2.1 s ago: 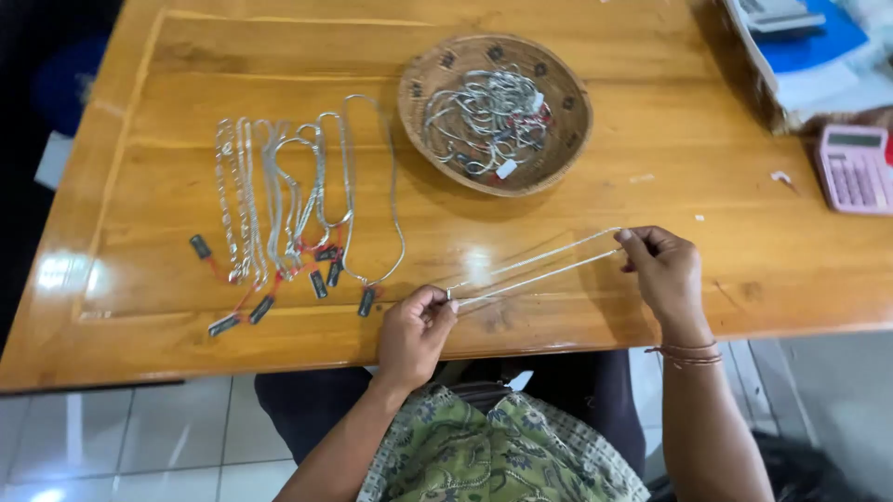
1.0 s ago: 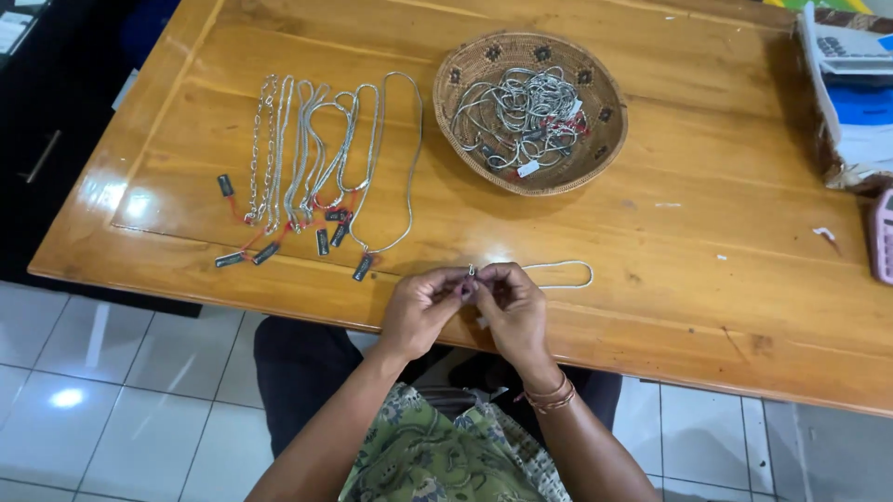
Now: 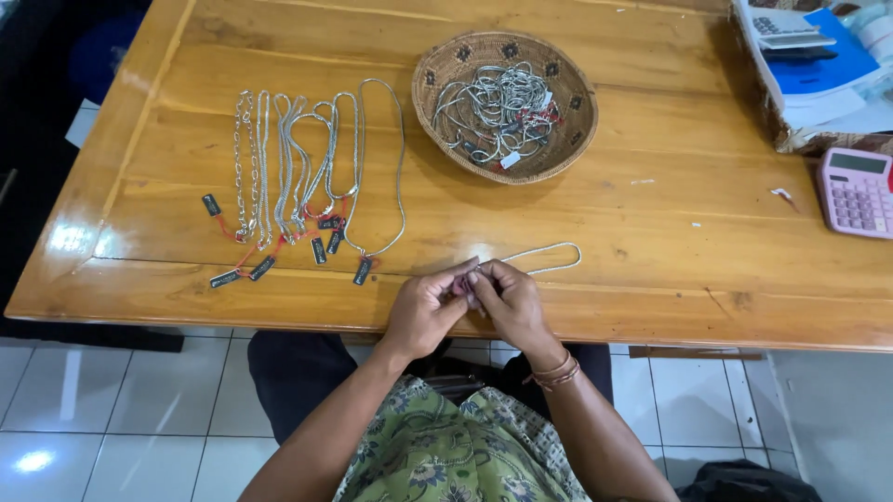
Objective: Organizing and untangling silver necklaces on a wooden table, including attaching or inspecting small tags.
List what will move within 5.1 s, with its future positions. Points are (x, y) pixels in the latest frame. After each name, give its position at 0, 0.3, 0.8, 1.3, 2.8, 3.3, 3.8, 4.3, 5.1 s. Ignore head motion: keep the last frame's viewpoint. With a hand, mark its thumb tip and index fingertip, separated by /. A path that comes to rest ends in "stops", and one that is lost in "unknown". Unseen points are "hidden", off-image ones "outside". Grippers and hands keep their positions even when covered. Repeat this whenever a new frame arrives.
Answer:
small maroon polishing cloth: (462, 283) (454, 283) (455, 292) (460, 290) (470, 283) (469, 276) (478, 278) (480, 272) (482, 265)
left hand: (474, 301)/(483, 272) (470, 304)/(479, 262) (470, 299)/(456, 279) (466, 307)/(482, 271) (473, 312)/(493, 290) (466, 313)/(485, 266) (473, 312)/(482, 294) (482, 293)/(484, 304) (479, 293)/(485, 307)
right hand: (473, 272)/(468, 286) (463, 277)/(459, 284) (468, 282)/(466, 286) (466, 279)/(468, 291) (481, 277)/(477, 295) (480, 266)/(476, 288) (487, 265)/(481, 293) stops

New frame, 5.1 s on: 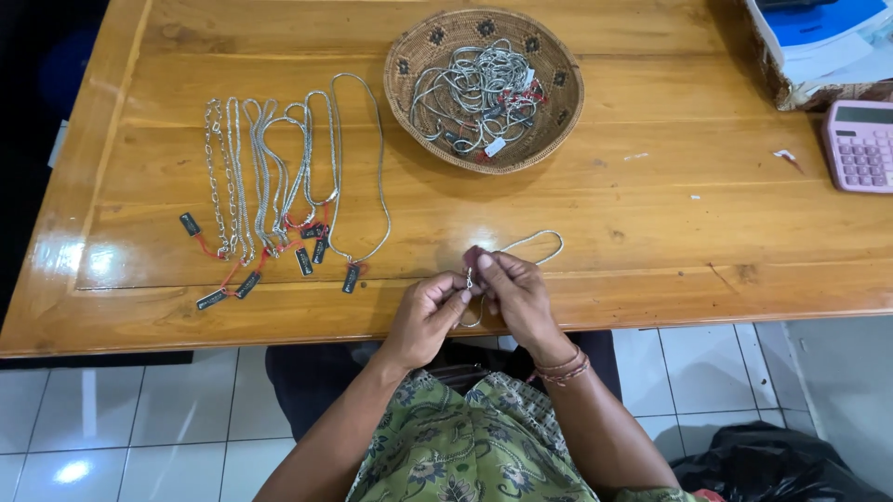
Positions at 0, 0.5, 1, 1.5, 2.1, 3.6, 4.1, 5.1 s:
small maroon polishing cloth: (474, 259) (464, 280) (457, 269) (466, 272) (466, 279) (456, 271) (461, 272) (459, 264)
left hand: (473, 291)/(480, 305) (464, 296)/(479, 301) (462, 293)/(471, 307) (472, 305)/(479, 316) (473, 307)/(472, 323) (461, 302)/(482, 279) (465, 304)/(486, 279) (459, 309)/(478, 264)
right hand: (484, 258)/(472, 276) (460, 283)/(457, 266) (462, 267)/(458, 272) (464, 252)/(461, 277) (465, 269)/(464, 278) (460, 274)/(464, 265) (469, 280)/(472, 277) (459, 268)/(460, 265)

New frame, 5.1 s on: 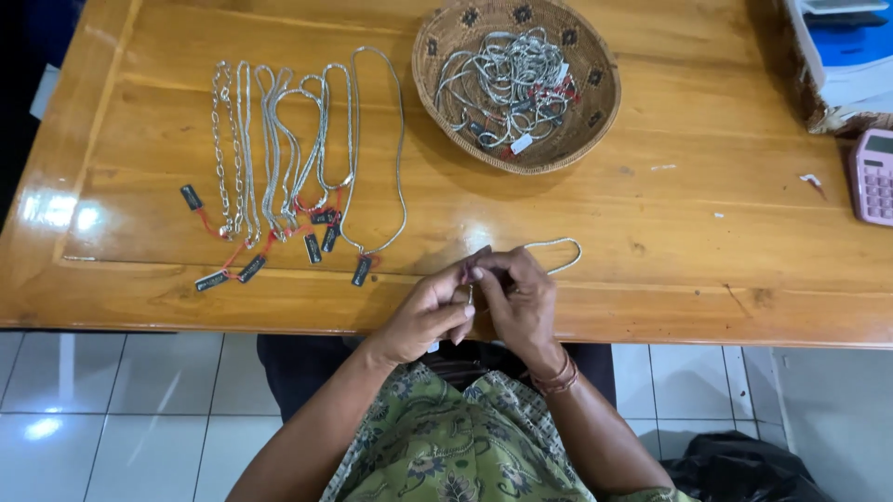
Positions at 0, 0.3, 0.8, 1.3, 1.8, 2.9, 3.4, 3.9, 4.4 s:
short silver chain necklace: (530, 259) (530, 254) (518, 267) (522, 268) (521, 268) (533, 275) (533, 273) (532, 278) (548, 274)
small maroon polishing cloth: (477, 262) (484, 269) (473, 314) (488, 313) (491, 319) (523, 324) (513, 313) (526, 292) (495, 299)
left hand: (475, 310)/(497, 264) (470, 316)/(485, 248) (467, 322)/(479, 248) (483, 334)/(501, 257) (487, 336)/(507, 258) (511, 324)/(509, 322) (514, 314)/(512, 325) (508, 317)/(509, 329) (495, 305)/(501, 319)
right hand: (477, 267)/(479, 264) (484, 264)/(487, 261) (483, 298)/(464, 300) (485, 294)/(480, 309) (489, 305)/(485, 316) (527, 285)/(512, 296) (512, 280)/(502, 303) (527, 267)/(515, 292) (502, 309)/(503, 275)

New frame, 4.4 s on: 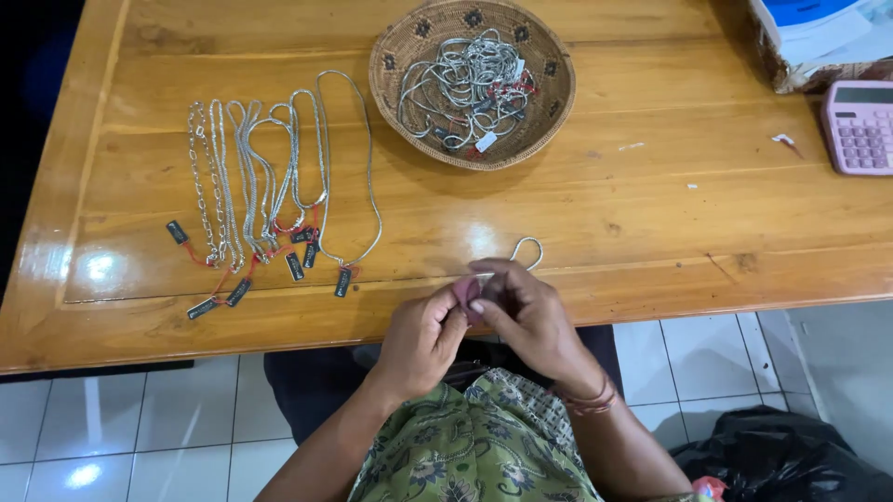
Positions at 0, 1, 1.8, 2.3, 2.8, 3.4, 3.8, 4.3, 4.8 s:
short silver chain necklace: (513, 266) (498, 279) (499, 275) (468, 287) (479, 279) (467, 259) (453, 268) (460, 261) hidden
small maroon polishing cloth: (467, 297) (481, 296) (476, 290) (512, 244) (580, 246) (480, 295) (469, 303) (520, 288) hidden
left hand: (464, 302)/(473, 315) (453, 304)/(442, 326) (465, 307)/(449, 337) (419, 280)/(448, 309) (451, 232)/(478, 229) (488, 247)/(513, 238) (430, 243)/(460, 239) (433, 217)/(461, 226) (470, 279)/(450, 311)
right hand: (475, 306)/(472, 273) (492, 297)/(485, 293) (466, 308)/(461, 299) (521, 248)/(516, 239) (588, 245)/(583, 239) (469, 295)/(466, 291) (476, 304)/(469, 300) (525, 288)/(517, 278) (477, 267)/(462, 258)

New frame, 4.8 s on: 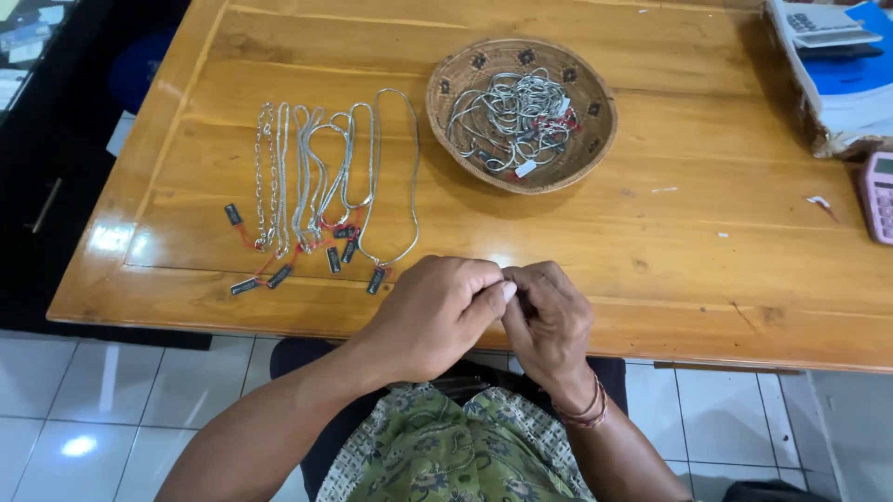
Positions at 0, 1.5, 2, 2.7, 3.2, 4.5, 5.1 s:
short silver chain necklace: hidden (382, 133) (381, 150) (401, 151) stops
small maroon polishing cloth: hidden (521, 294) (518, 292) (519, 295) (520, 293) (524, 292) (551, 332)
left hand: (509, 288)/(485, 317) (398, 162)/(391, 177) (398, 224)/(396, 227) (384, 123)/(380, 108) (368, 110)/(370, 101) (408, 112)/(402, 91) (502, 157)/(493, 158)
right hand: (511, 282)/(498, 271) (521, 299)/(517, 287) (516, 298)/(519, 289) (522, 298)/(520, 288) (520, 296)/(521, 285) (525, 294)/(523, 289) (508, 301)/(503, 324)

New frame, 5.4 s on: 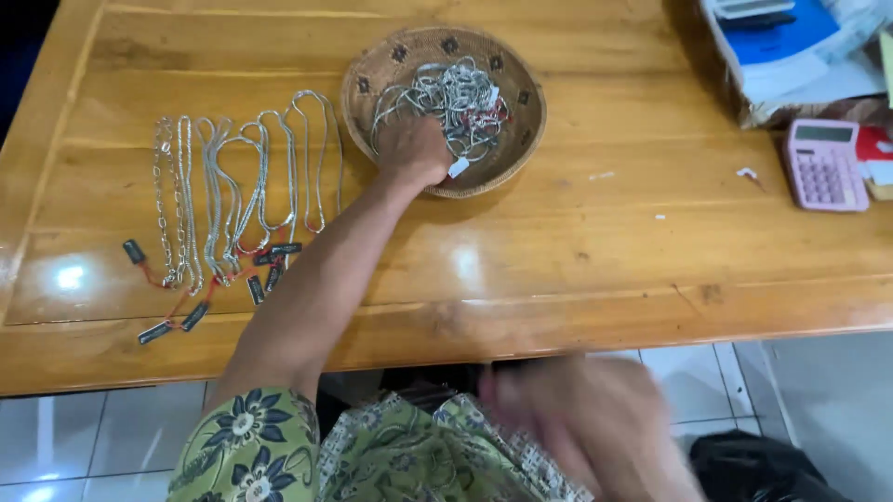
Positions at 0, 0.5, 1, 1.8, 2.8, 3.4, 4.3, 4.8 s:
small maroon polishing cloth: (491, 388) (548, 288) (528, 202) (610, 210) (431, 286) (402, 299) (406, 313) (410, 298)
silver chain necklace with white tag: (440, 146) (446, 96) (479, 256) (491, 253) (482, 266) stops
left hand: (426, 151)/(433, 169) outside (501, 178)/(495, 201) (388, 295)/(394, 302) (386, 316)/(386, 304) (393, 313)/(391, 308) (395, 313)/(388, 323) (393, 311)/(384, 324)
right hand: (424, 278)/(414, 284) (555, 282)/(543, 272) (485, 199)/(502, 200) (609, 203)/(598, 211) (425, 289)/(425, 282) (399, 290)/(391, 293) (405, 316)/(401, 314) (410, 300)/(406, 298)

